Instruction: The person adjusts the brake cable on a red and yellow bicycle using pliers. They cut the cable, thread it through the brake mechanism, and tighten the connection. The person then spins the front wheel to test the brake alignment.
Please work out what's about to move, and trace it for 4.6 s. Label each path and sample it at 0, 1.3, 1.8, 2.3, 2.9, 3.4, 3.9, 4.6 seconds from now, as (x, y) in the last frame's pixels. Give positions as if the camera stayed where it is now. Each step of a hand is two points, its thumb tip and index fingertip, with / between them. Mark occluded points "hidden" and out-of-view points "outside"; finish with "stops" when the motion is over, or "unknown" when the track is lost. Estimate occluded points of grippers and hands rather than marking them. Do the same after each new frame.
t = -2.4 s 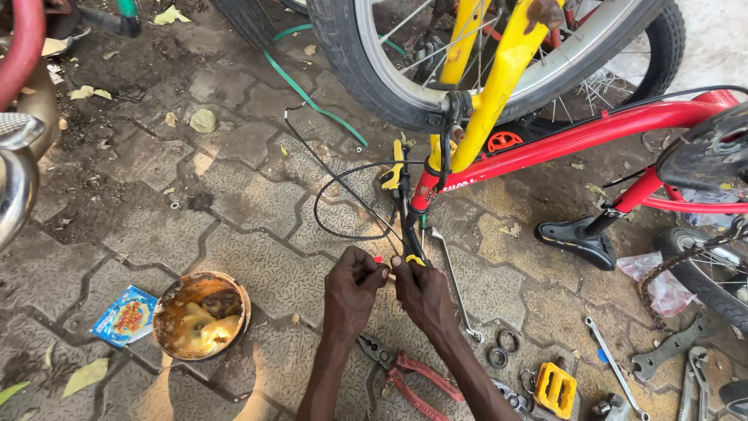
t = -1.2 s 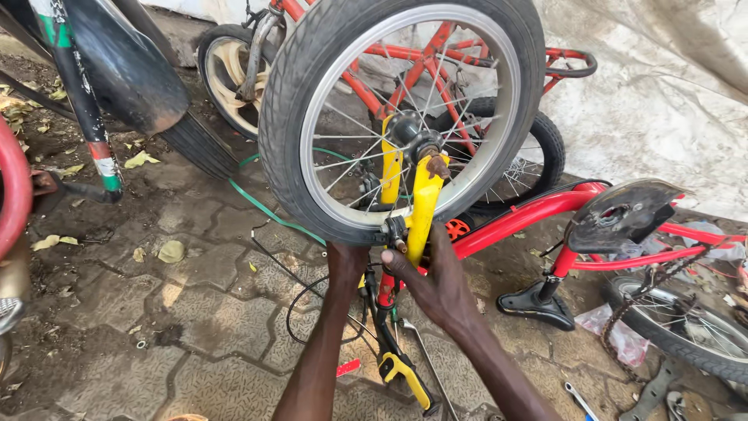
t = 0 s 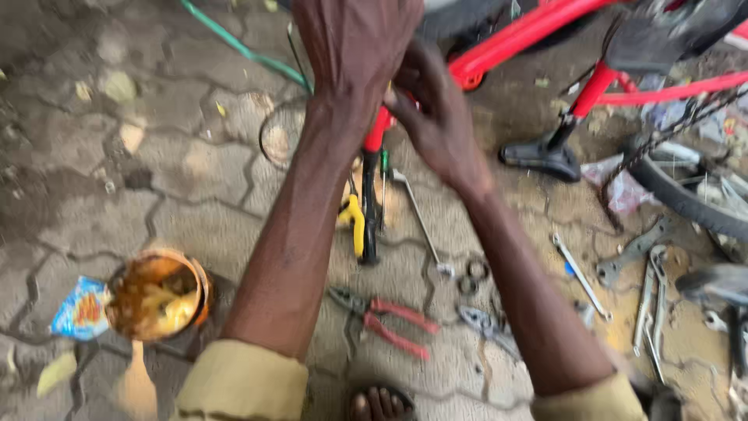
red and yellow bicycle: (403, 88) (430, 71) (409, 80) (411, 82) (448, 76) (419, 95) (418, 100) (431, 91)
long silver offset ring wrench: (421, 222) outside (622, 3) outside outside outside outside outside
right hand: (393, 110)/(399, 70) (715, 86)/(720, 50) (618, 36)/(606, 23) (546, 12)/(535, 0) outside outside (586, 41)/(587, 43) outside

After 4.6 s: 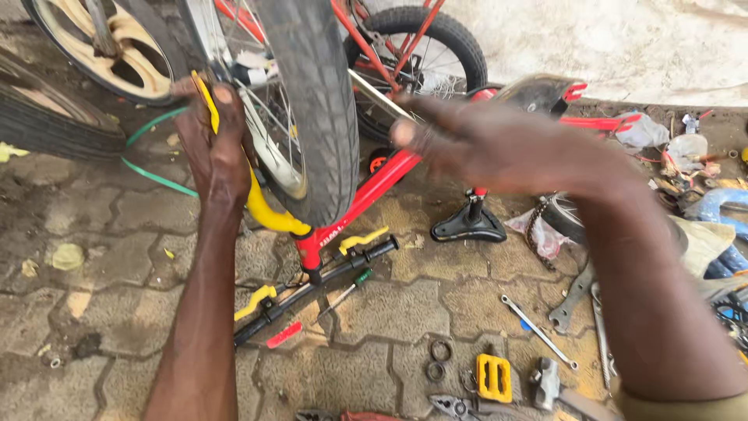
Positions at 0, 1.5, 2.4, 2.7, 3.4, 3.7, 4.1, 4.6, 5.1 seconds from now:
red and yellow bicycle: (333, 222) (322, 222) (309, 230) (300, 234) (302, 231) (326, 231) (328, 233) (327, 227) (321, 226)
long silver offset ring wrench: (389, 103) (361, 87) (509, 55) (444, 166) (317, 384) stops
left hand: (219, 80)/(228, 119) (239, 102)/(254, 126) (252, 110)/(263, 118) (244, 106)/(255, 107) (207, 112)/(255, 121) (232, 114)/(279, 120) (231, 113)/(273, 104) stops
right hand: (400, 125)/(407, 116) (374, 114)/(345, 68) (442, 57)/(426, 40) (393, 164)/(392, 137) (387, 319)/(377, 316) (384, 68)/(375, 69) (339, 64)/(349, 75) (348, 67)/(347, 56) (338, 56)/(343, 64)

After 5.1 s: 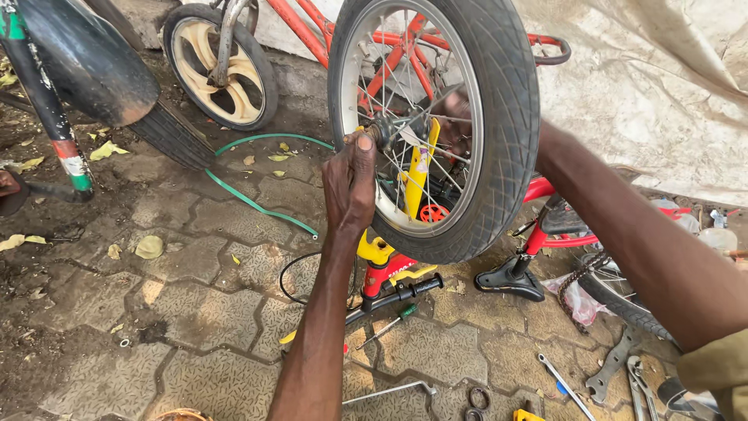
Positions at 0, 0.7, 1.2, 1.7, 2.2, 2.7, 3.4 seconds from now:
red and yellow bicycle: (403, 249) (403, 251) (405, 254) (398, 252) (400, 261) (408, 232) (420, 247)
left hand: (362, 142)/(381, 143) (362, 142)/(379, 147) (357, 144)/(379, 149) (353, 139)/(372, 162) (353, 144)/(355, 170) unknown
right hand: (446, 112)/(440, 118) (439, 109)/(435, 111) (439, 114)/(435, 109) (445, 141)/(439, 114) (462, 159)/(457, 135) (472, 209)/(463, 182) (477, 101)/(452, 104)

